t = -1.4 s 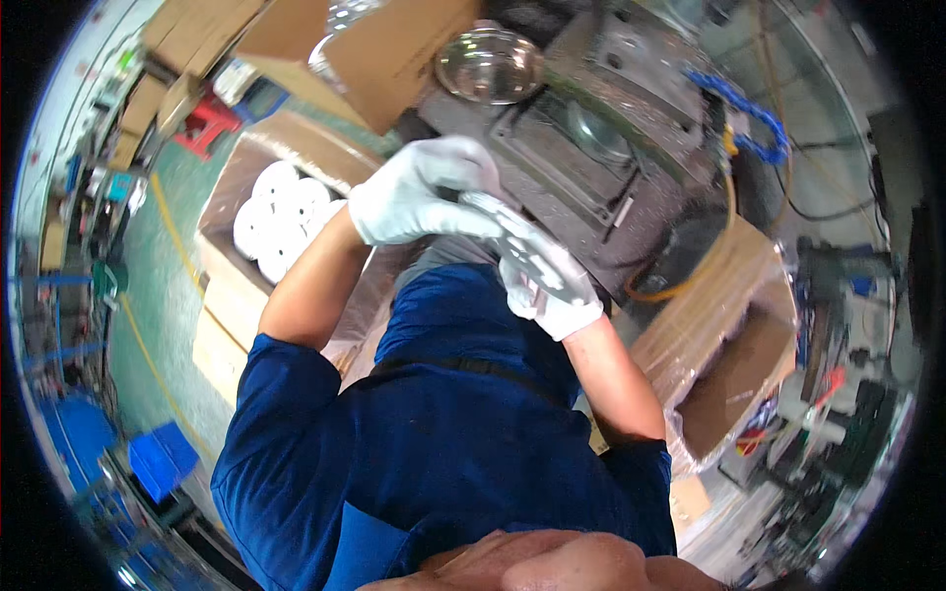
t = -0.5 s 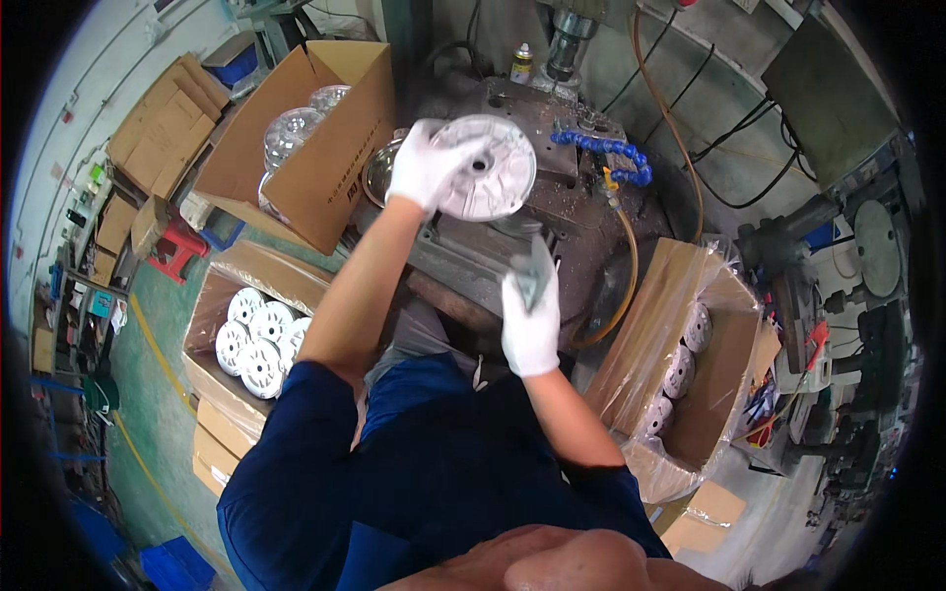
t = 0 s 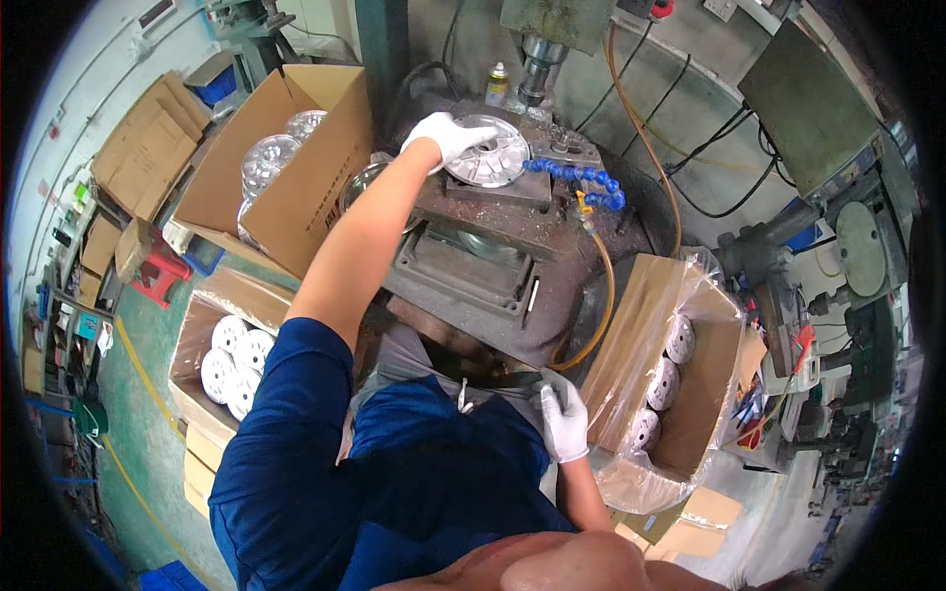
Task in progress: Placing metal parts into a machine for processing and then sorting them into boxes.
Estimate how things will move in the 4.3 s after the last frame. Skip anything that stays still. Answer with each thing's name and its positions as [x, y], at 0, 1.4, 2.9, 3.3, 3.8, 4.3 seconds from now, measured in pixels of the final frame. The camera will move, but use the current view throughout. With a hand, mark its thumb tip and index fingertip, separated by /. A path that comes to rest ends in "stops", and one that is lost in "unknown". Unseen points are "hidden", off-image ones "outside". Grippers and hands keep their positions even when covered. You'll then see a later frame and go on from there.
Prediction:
round silver metal disc: [486, 151] [493, 152] [500, 147] [478, 146] [396, 222] [436, 284]
left hand: [492, 137]/[455, 135] [498, 136]/[454, 130] [480, 108]/[458, 115] [448, 112]/[436, 119] [353, 188]/[354, 191] [409, 237]/[416, 239]
right hand: [545, 388]/[544, 373] [560, 391]/[561, 373] [568, 397]/[570, 382] [572, 394]/[573, 379] [552, 377]/[551, 360] [503, 369]/[511, 334]

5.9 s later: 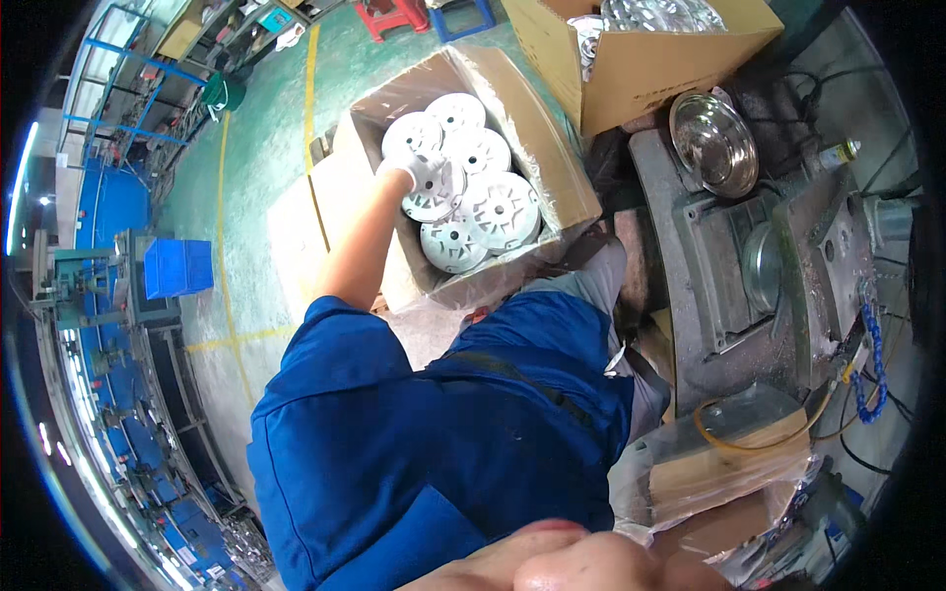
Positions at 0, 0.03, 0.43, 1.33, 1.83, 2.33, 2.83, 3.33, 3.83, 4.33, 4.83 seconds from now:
round silver metal disc: [433, 189] [433, 189] [449, 163] [678, 343] [628, 295] [810, 267] [866, 260] stops
left hand: [423, 153]/[406, 154] [425, 153]/[407, 153] [450, 156]/[447, 143] [675, 287]/[682, 269] [624, 237]/[629, 226] [764, 189]/[762, 143] [849, 210]/[822, 155] [846, 232]/[821, 165] [854, 231]/[822, 164] [847, 233]/[817, 173] [850, 227]/[824, 157]
right hand: [754, 537]/[761, 532] [756, 537]/[765, 530] [743, 488]/[752, 464] unknown

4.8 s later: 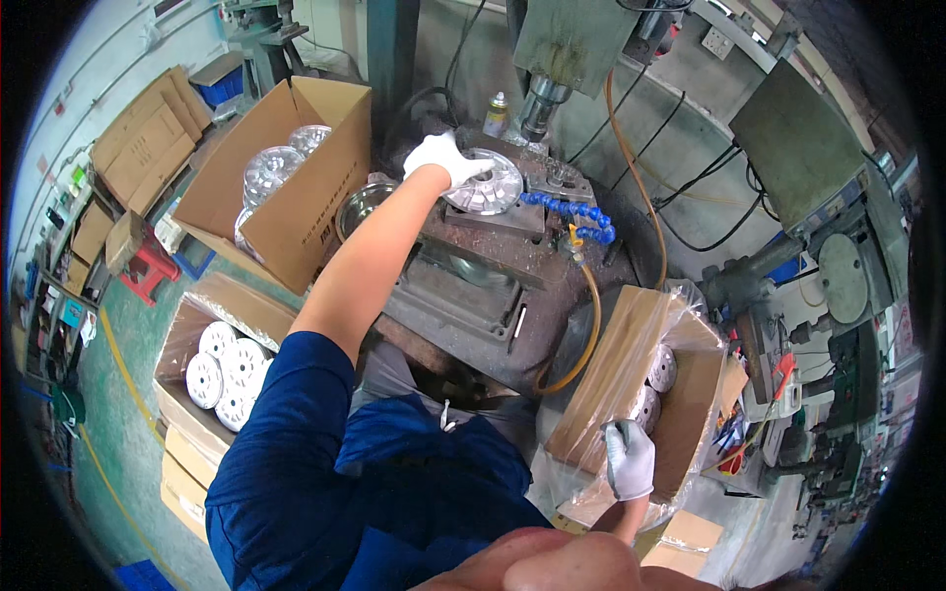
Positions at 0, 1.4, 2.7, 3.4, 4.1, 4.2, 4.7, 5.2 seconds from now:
round silver metal disc: [482, 182] [487, 181] [486, 180] [480, 172] [298, 238] [358, 322] [658, 377] [654, 360]
left hand: [493, 165]/[445, 147] [495, 167]/[454, 156] [489, 152]/[452, 149] [456, 137]/[441, 141] [327, 201]/[347, 186] [361, 301]/[393, 290] [421, 319]/[430, 343] [255, 308]/[270, 315]
right hand: [607, 431]/[611, 430] [574, 416]/[581, 413] [592, 435]/[599, 433] [587, 432]/[595, 431] [567, 438]/[577, 431] [532, 428]/[555, 392] [678, 394]/[673, 385] [658, 371]/[658, 380]

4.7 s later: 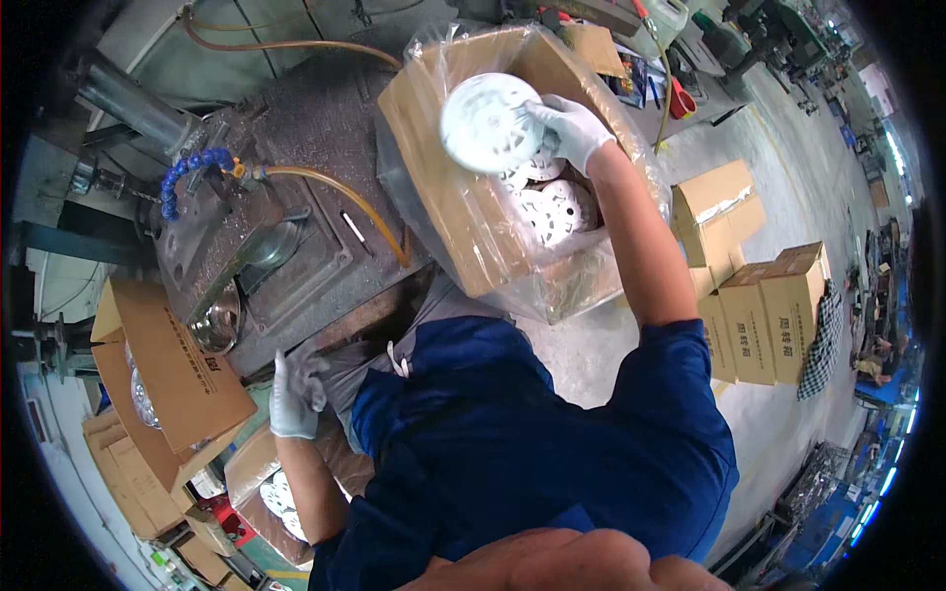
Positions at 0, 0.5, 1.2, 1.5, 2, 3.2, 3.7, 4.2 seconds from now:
round silver metal disc: [492, 123] [508, 102] hidden hidden hidden [498, 104] stops
round silver metal disc: [298, 530] [298, 530] [298, 530] [304, 526] [289, 526] [240, 343] [181, 233] [185, 225]
left hand: [271, 350]/[311, 341] [237, 469]/[251, 455] [298, 518]/[307, 524] [305, 531]/[318, 526] [300, 524]/[304, 521] [246, 329]/[221, 322] [176, 217]/[164, 236] [180, 207]/[175, 229]
right hand: [526, 114]/[519, 111] [521, 106]/[533, 111] [515, 60]/[512, 56] [480, 90]/[468, 89] [451, 120]/[436, 112] [282, 313]/[267, 264] [392, 345]/[379, 332] [407, 318]/[396, 307]

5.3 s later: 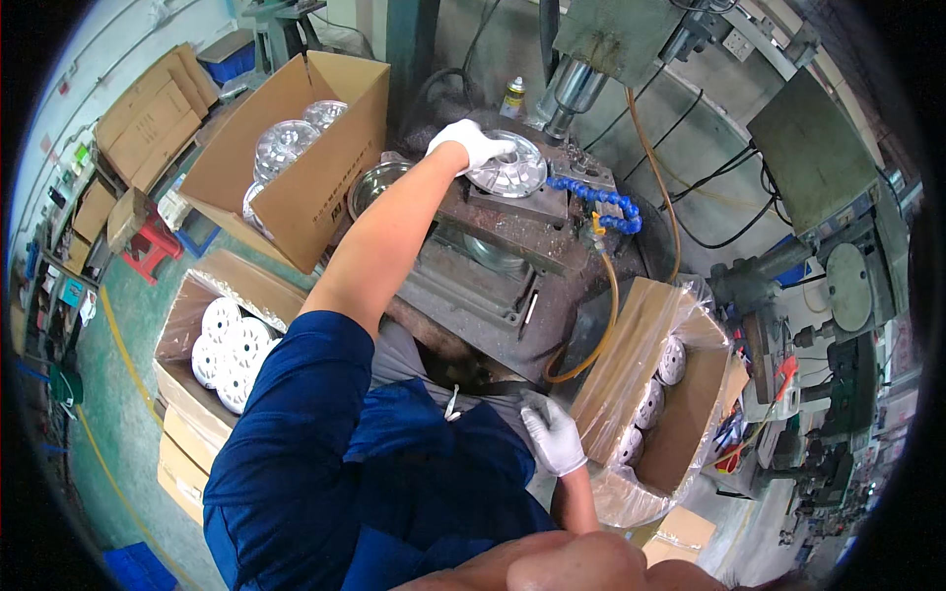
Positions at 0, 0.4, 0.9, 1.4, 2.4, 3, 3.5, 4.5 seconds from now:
round silver metal disc: [506, 164] [506, 165] [505, 164] [507, 165] [421, 347] [663, 402] [653, 402] [653, 402]
left hand: [514, 151]/[476, 143] [513, 152]/[477, 143] [513, 151]/[475, 140] [513, 152]/[474, 142] [433, 308]/[448, 328] [356, 271]/[376, 286] [262, 285]/[278, 290] [281, 355]/[251, 343]
right hand: [523, 411]/[526, 397] [520, 410]/[524, 394] [522, 408]/[527, 394] [525, 411]/[530, 396] [493, 400]/[509, 354] [664, 404]/[659, 410] [645, 400]/[651, 410] [613, 395]/[614, 370]

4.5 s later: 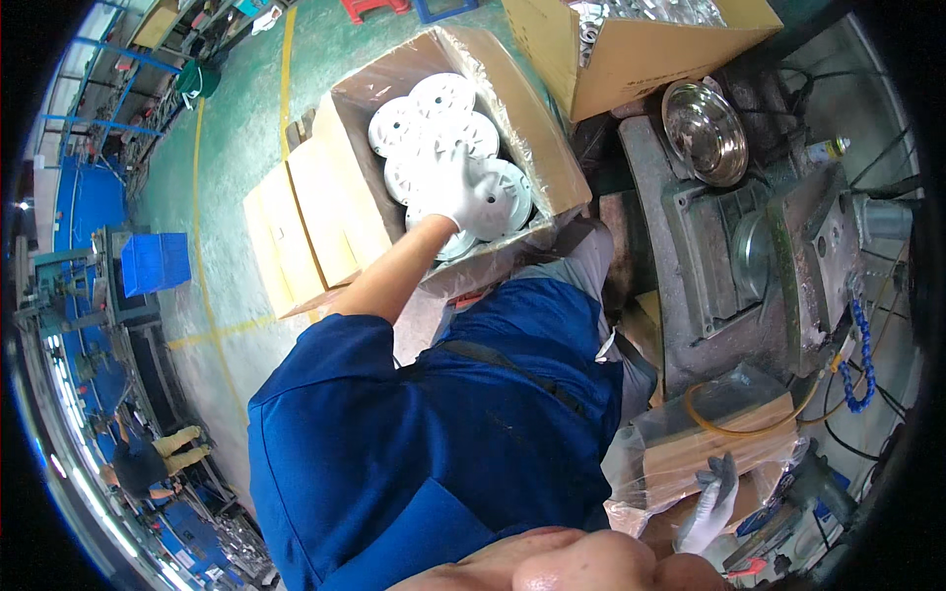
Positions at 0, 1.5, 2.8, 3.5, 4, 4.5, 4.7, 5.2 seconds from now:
round silver metal disc: [494, 199] [727, 340] [818, 222] [814, 213] [817, 220] [819, 222] [819, 220] hidden
left hand: [488, 174]/[462, 140] [755, 335]/[760, 267] [838, 231]/[806, 168] [833, 218]/[809, 164] stops
right hand: [719, 482]/[730, 456] [724, 380]/[757, 370] [658, 411]/[668, 399] [642, 413]/[654, 403] [647, 412]/[662, 399] [650, 409]/[667, 397] stops

